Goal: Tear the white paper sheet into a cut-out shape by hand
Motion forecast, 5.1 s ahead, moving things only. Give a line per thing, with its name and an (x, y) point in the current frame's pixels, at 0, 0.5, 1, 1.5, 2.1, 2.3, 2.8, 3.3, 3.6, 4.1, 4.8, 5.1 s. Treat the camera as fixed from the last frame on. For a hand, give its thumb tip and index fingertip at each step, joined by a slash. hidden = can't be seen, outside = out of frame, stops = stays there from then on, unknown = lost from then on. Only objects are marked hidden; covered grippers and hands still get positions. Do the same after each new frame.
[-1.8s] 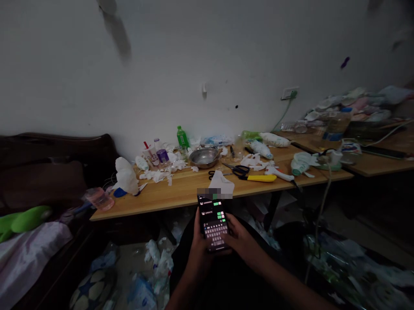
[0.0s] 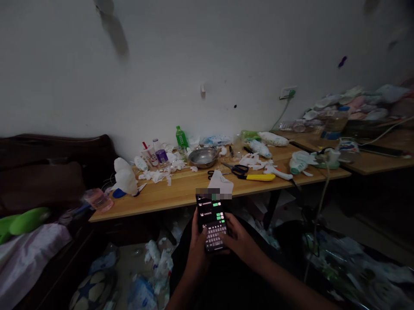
black smartphone: (212, 222) (213, 223) (212, 223) (212, 223) (212, 223) (211, 223) (176, 207) (160, 197) stops
white paper sheet: (221, 183) (221, 183) (221, 183) (221, 183) (221, 183) (221, 183) (221, 183) (221, 183) (218, 184) (218, 183) (197, 213) (202, 217)
left hand: (207, 225)/(196, 210) (214, 235)/(198, 210) (208, 230)/(196, 211) (211, 236)/(196, 211) (213, 238)/(196, 211) (210, 233)/(196, 211) (169, 208)/(171, 200) (150, 200)/(143, 194) (171, 206)/(164, 195) (208, 212)/(203, 204) (191, 214)/(205, 208) (205, 219)/(204, 217)
right hand: (219, 232)/(217, 216) (222, 227)/(218, 216) (222, 234)/(218, 215) (222, 234)/(217, 214) (222, 235)/(217, 214) (222, 235)/(217, 214) (226, 223)/(221, 212) (227, 217)/(222, 214) (224, 181)/(225, 177) (221, 175)/(223, 172) (216, 232)/(204, 225) (226, 236)/(222, 229)

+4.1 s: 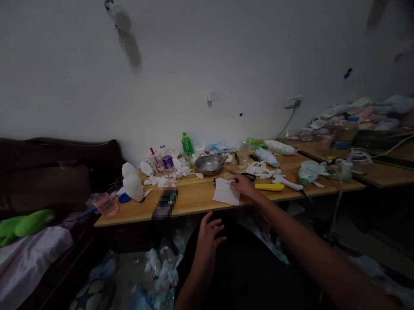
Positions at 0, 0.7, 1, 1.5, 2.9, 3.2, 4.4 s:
white paper sheet: (226, 192) (212, 223) (217, 229) (223, 233) (221, 237) (221, 239) (225, 242)
left hand: (216, 223)/(211, 213) (200, 223)/(215, 218) (215, 230)/(214, 228) (222, 232)/(217, 227) (219, 232)/(218, 232) (221, 232)/(219, 229) (224, 238)/(217, 237)
right hand: (229, 183)/(231, 181) (226, 245)/(214, 236) (238, 249)/(232, 242) (232, 234)/(230, 237) (231, 241)/(230, 243) (235, 232)/(226, 238) (228, 241)/(225, 241)

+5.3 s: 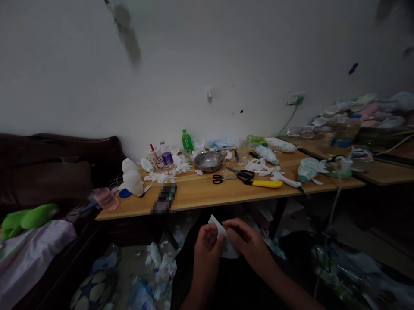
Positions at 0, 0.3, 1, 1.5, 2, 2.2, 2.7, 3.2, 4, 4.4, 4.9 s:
white paper sheet: (223, 236) (225, 237) (224, 235) (229, 234) (228, 233) (228, 233) (231, 232) (234, 227) (224, 234) (225, 234) (223, 237)
left hand: (224, 234)/(218, 231) (223, 233)/(218, 229) (220, 233)/(215, 227) (223, 235)/(221, 236) (225, 236)/(218, 230) (228, 237)/(221, 231) (228, 240)/(231, 249) (228, 236)/(227, 237) (217, 230)/(216, 241) (218, 232)/(219, 238) (223, 235)/(221, 241)
right hand: (228, 229)/(222, 228) (227, 232)/(225, 235) (227, 234)/(226, 240) (231, 234)/(229, 234) (233, 231)/(230, 235) (233, 233)/(229, 226) (234, 224)/(233, 227) (232, 230)/(232, 231) (232, 243)/(232, 226) (228, 238)/(225, 234) (227, 242)/(226, 243)

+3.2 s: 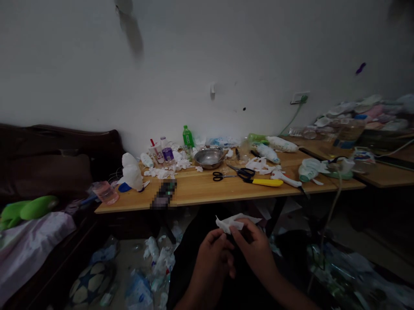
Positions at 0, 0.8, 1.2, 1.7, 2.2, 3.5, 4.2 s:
white paper sheet: (233, 224) (223, 230) (224, 230) (222, 233) (222, 234) (221, 235) (220, 231)
left hand: (227, 233)/(225, 233) (217, 226)/(215, 237) (217, 228)/(218, 234) (222, 231)/(220, 237) (224, 234)/(220, 238) (225, 234)/(225, 226) (219, 230)/(224, 235)
right hand: (231, 227)/(231, 227) (231, 239)/(231, 222) (227, 234)/(224, 231) (226, 239)/(224, 240) (227, 236)/(226, 242) (233, 239)/(225, 236) (227, 235)/(226, 240)

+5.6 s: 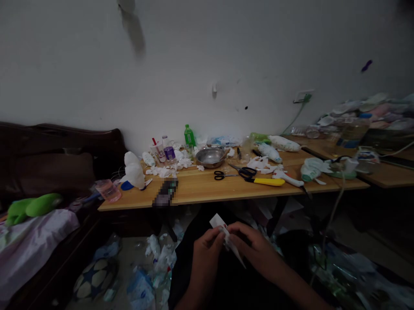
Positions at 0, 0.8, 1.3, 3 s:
white paper sheet: (225, 234) (225, 234) (229, 238) (230, 193)
left hand: (225, 233)/(229, 228) (226, 233)/(228, 229) (231, 237)/(234, 234) (200, 197)/(201, 198)
right hand: (229, 235)/(223, 236) (228, 234)/(227, 239) (231, 233)/(232, 243) (233, 178)/(234, 176)

